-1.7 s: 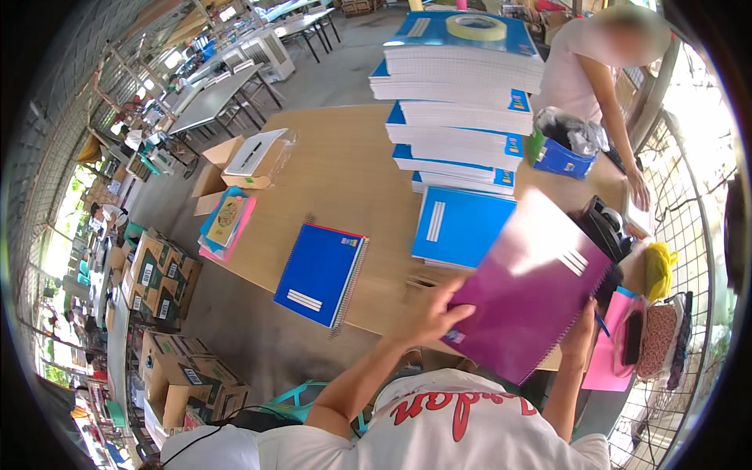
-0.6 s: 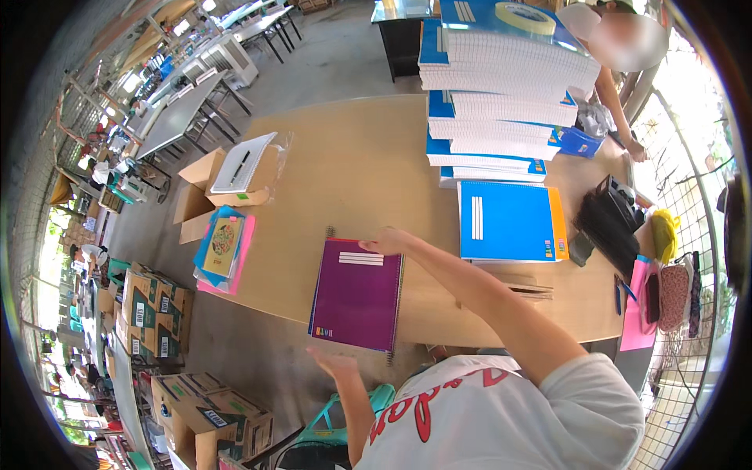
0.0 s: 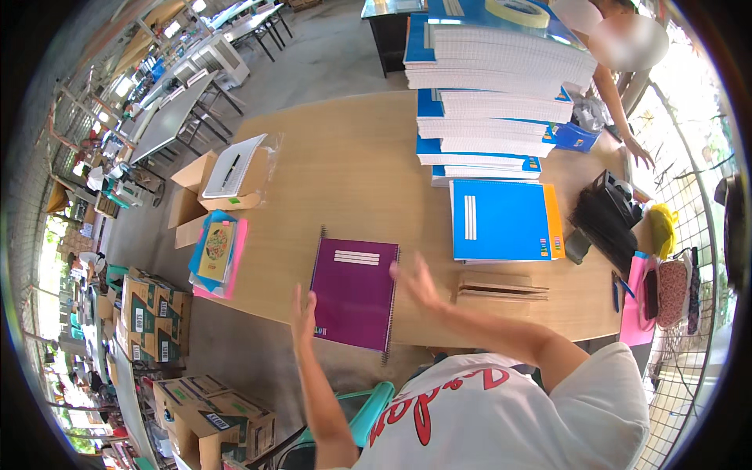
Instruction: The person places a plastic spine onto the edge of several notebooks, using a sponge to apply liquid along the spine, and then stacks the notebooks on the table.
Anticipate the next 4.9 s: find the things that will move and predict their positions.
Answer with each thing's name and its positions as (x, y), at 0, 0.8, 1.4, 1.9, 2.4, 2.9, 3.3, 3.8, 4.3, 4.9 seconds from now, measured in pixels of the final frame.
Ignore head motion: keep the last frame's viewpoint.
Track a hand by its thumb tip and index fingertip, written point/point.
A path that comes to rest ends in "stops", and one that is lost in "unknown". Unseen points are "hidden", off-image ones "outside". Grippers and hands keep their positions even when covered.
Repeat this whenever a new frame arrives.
light blue notebook: (501, 220) (533, 224) (627, 284) (570, 302) (577, 301) (678, 318) (630, 299) (654, 292) (634, 297) (632, 298)
black spiral binding coil: hidden hidden hidden hidden hidden hidden (600, 247) (616, 249) (591, 306) (618, 300)
left hand: (305, 291)/(290, 285) (449, 224)/(436, 218) (434, 254)/(427, 237) (408, 270)/(400, 251) (465, 285)/(461, 270) (542, 316)/(555, 294) (572, 287)/(572, 275) (578, 285)/(576, 275) (554, 313)/(564, 309) (563, 306)/(569, 304)
right hand: (391, 267)/(412, 254) (509, 297)/(502, 276) (543, 255)/(540, 247) (517, 272)/(518, 258) (550, 291)/(550, 272) (571, 269)/(572, 257) (593, 242)/(598, 238) (616, 231)/(616, 213) (588, 310)/(584, 298) (582, 318)/(582, 307)

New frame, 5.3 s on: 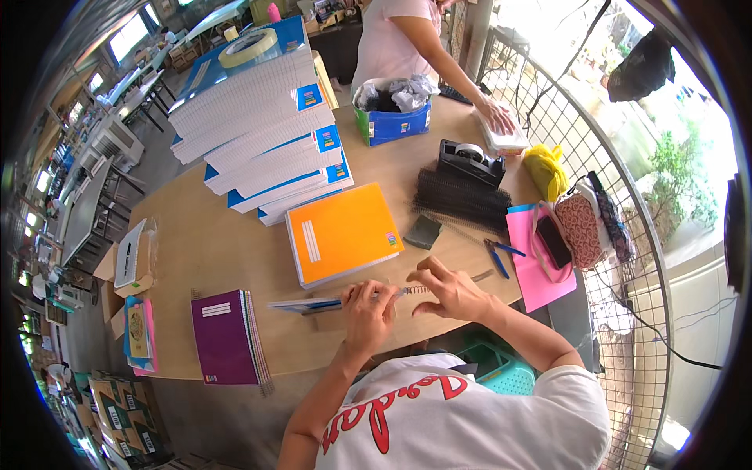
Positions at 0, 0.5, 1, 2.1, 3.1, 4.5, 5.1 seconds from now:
light blue notebook: (335, 302) (337, 301) (331, 304) (342, 304) (346, 305) (354, 302) (351, 301)
black spiral binding coil: (447, 283) (433, 298) (431, 298) (413, 297) (408, 300) (379, 296) (362, 291)
dark green sponge: (423, 231) (420, 232) (425, 274) (387, 271) (378, 288) (327, 279) (312, 279)
left hand: (395, 296)/(398, 291) (415, 306)/(409, 296) (395, 306)/(390, 298) (368, 304)/(344, 299) (369, 302)/(342, 283) (329, 302)/(293, 292) (296, 301)/(268, 285)
right hand: (417, 300)/(418, 291) (420, 242)/(424, 221) (438, 287)/(415, 286) (396, 291)/(383, 280) (386, 273)/(372, 270) (329, 285)/(320, 278) (312, 289)/(310, 283)

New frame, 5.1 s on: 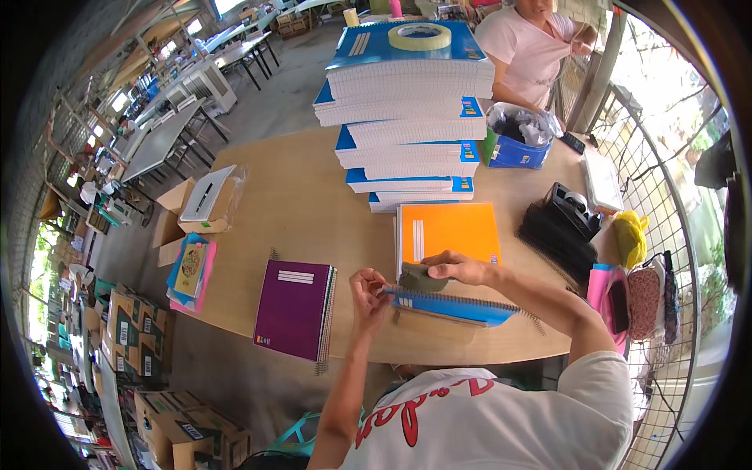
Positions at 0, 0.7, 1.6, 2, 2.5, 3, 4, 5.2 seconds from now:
light blue notebook: (449, 308) (436, 307) (448, 308) (449, 306) (445, 310) (382, 261) (290, 306) (290, 306)
black spiral binding coil: (464, 302) (439, 312) (462, 304) (461, 301) (461, 305) (431, 217) (325, 312) (325, 312)
dark green sponge: (422, 277) (436, 238) stops
blue-handled pliers: (581, 299) (578, 299) (392, 265) (401, 279) (524, 250) (562, 267) (556, 297) (556, 297)
left hand: (396, 292)/(371, 269) (390, 296)/(382, 287) (401, 293)/(387, 271) (402, 288)/(380, 266) (393, 303)/(373, 285) (312, 271)/(317, 253) (275, 286)/(267, 274) (474, 275)/(490, 267)
right hand: (421, 287)/(415, 280) (561, 303)/(578, 294) (404, 279)/(393, 278) (418, 287)/(418, 277) (517, 256)/(519, 241) (557, 268)/(559, 259) (509, 276)/(514, 255) (519, 295)/(528, 267)

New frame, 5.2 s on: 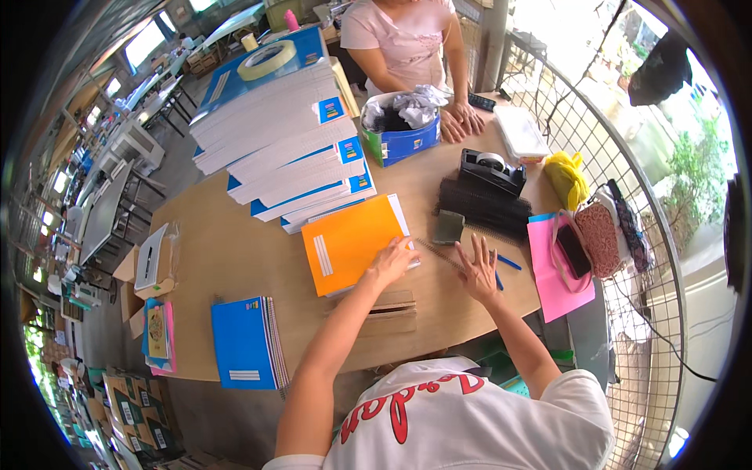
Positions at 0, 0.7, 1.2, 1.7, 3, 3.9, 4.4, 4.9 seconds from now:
orange notebook: (354, 243) (359, 236) (352, 234) (326, 237) (247, 319) (287, 348) (349, 325) (338, 330)
black spiral binding coil: (441, 254) (438, 249) (443, 251) (449, 263) (449, 263) (446, 261) (463, 253) (453, 283)
left hand: (405, 266)/(419, 254) (402, 259)/(412, 244) (402, 262)/(407, 255) (383, 245)/(379, 241) (287, 311)/(276, 301) (395, 298)/(398, 273) (435, 281)/(418, 276) (418, 300)/(419, 295)
right hand: (460, 272)/(459, 243) (442, 225)/(432, 236) (445, 243)/(443, 247) (418, 217)/(416, 223) (342, 305)/(324, 295) (433, 279)/(432, 263) (457, 253)/(444, 240) (440, 289)/(431, 286)

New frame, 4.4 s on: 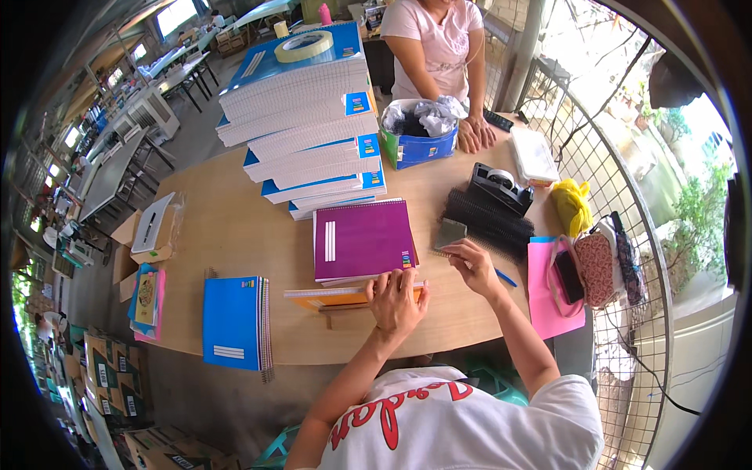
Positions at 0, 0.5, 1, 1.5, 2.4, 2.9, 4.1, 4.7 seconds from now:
black spiral binding coil: (461, 258) (448, 284) (448, 294) (459, 295) (441, 291) (436, 293) (416, 296) (412, 292)
dark green sponge: (450, 235) (450, 235) (450, 235) (450, 235) (443, 275) (426, 273) (386, 280) (385, 267)
left hand: (430, 283)/(413, 276) (411, 300)/(412, 295) (412, 300)/(414, 294) (413, 303)/(413, 299) (404, 301)/(398, 297) (405, 303)/(392, 277) (377, 303)/(352, 275) (378, 304)/(344, 275)
right hand: (454, 260)/(443, 244) (434, 291)/(426, 287) (435, 299)/(431, 291) (426, 303)/(425, 290) (434, 285)/(421, 277) (421, 293)/(411, 281) (390, 268)/(376, 267) (392, 280)/(385, 268)

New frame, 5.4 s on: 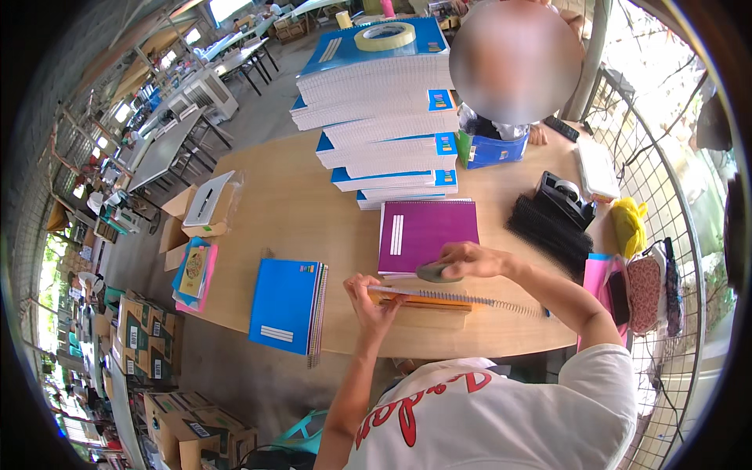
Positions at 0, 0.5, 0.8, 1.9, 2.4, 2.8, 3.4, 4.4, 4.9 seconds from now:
black spiral binding coil: (470, 300) (470, 316) (464, 311) (462, 298) (443, 306) (447, 299) (439, 299) (442, 291) (448, 293)
dark green sponge: (438, 271) (443, 288) (435, 281) (416, 274) (398, 285) (385, 278) (404, 247) hidden hidden
blue-handled pliers: (545, 310) (545, 310) (545, 310) (545, 310) (545, 310) (545, 310) (545, 310) (334, 253) (338, 256)
left hand: (414, 297)/(375, 280) (417, 295)/(385, 280) (416, 294)/(385, 278) (410, 293)/(378, 273) (381, 288)/(364, 272) (381, 288)/(355, 263) (378, 293)/(368, 286) (382, 284)/(379, 277) (386, 281)/(381, 277)
right hand: (442, 289)/(431, 279) (447, 291)/(435, 285) (441, 295)/(430, 281) (423, 284)/(408, 274) (408, 288)/(396, 272) (394, 284)/(385, 274) (473, 254)/(481, 233) (375, 267)/(371, 267) (381, 271)/(372, 270)

